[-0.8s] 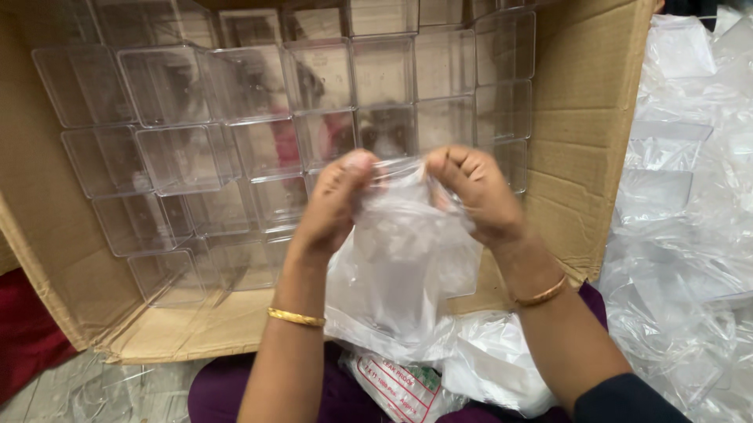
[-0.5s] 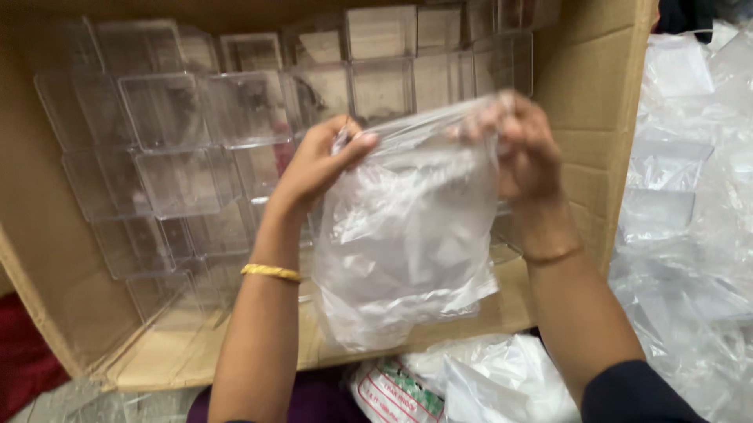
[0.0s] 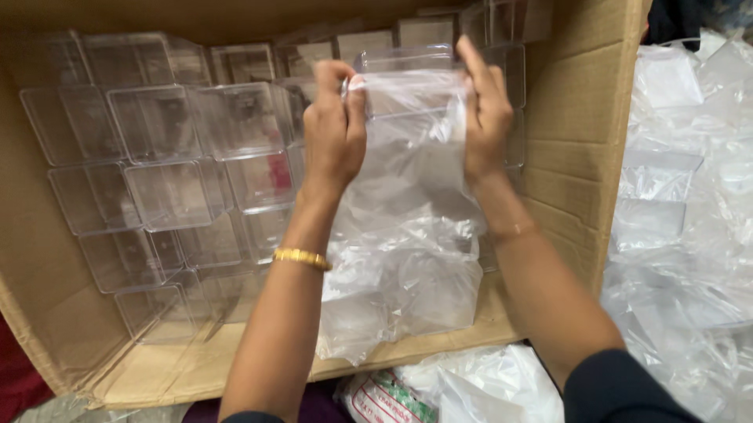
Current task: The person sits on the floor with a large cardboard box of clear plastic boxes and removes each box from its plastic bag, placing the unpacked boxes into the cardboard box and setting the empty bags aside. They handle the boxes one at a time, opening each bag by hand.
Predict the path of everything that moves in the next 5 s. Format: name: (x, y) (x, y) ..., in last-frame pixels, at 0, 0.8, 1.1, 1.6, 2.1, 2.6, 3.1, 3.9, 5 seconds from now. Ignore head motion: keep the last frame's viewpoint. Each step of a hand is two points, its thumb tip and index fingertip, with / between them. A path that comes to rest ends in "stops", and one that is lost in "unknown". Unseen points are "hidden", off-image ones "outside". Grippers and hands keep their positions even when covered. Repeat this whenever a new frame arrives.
clear plastic bag: (406, 170) (469, 312) (430, 355) (449, 301) stops
clear plastic box: (406, 80) (472, 294) (433, 376) (458, 320) stops
clear plastic bag: hidden hidden hidden (388, 235) (376, 226) (381, 247) (292, 277) (328, 264) (333, 335)
clear plastic box: (311, 111) (311, 111) (311, 111) (311, 111) (311, 111) (311, 111) (311, 111) (297, 180) (340, 224)
left hand: (355, 83)/(353, 78) (392, 189)/(395, 176) (415, 181)/(417, 164) (374, 189)/(392, 155) (365, 190)/(363, 188) (355, 201)/(367, 177) (241, 245)/(248, 233) (232, 178)/(292, 164) (298, 209)/(347, 204)
right hand: (466, 88)/(464, 56) (475, 240)/(420, 240) (432, 319)/(416, 334) (405, 203)/(398, 167) (393, 200)/(399, 195) (409, 204)/(408, 182) (343, 117)/(337, 86) (337, 62)/(323, 50) (378, 277)/(385, 160)

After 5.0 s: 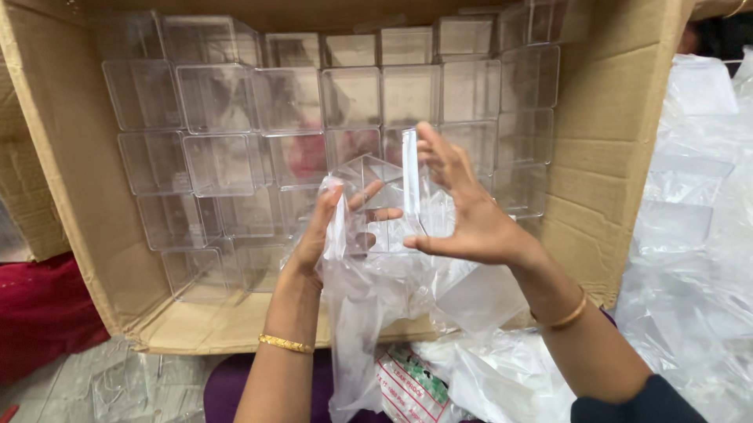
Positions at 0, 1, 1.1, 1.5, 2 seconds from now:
clear plastic bag: (356, 305) (374, 338) (367, 342) (351, 299) (397, 321)
clear plastic box: (371, 202) (396, 241) (396, 240) (403, 185) (408, 205)
clear plastic lid: (413, 182) (421, 242) (419, 240) (404, 170) (408, 193)
left hand: (334, 185)/(377, 186) (377, 221)/(396, 222) (379, 213)/(389, 210) (344, 203)/(361, 198) (391, 208)/(372, 187)
right hand: (406, 248)/(421, 141) (413, 306)/(430, 190) (411, 300)/(427, 188) (410, 216)/(398, 166) (398, 240)/(402, 233)

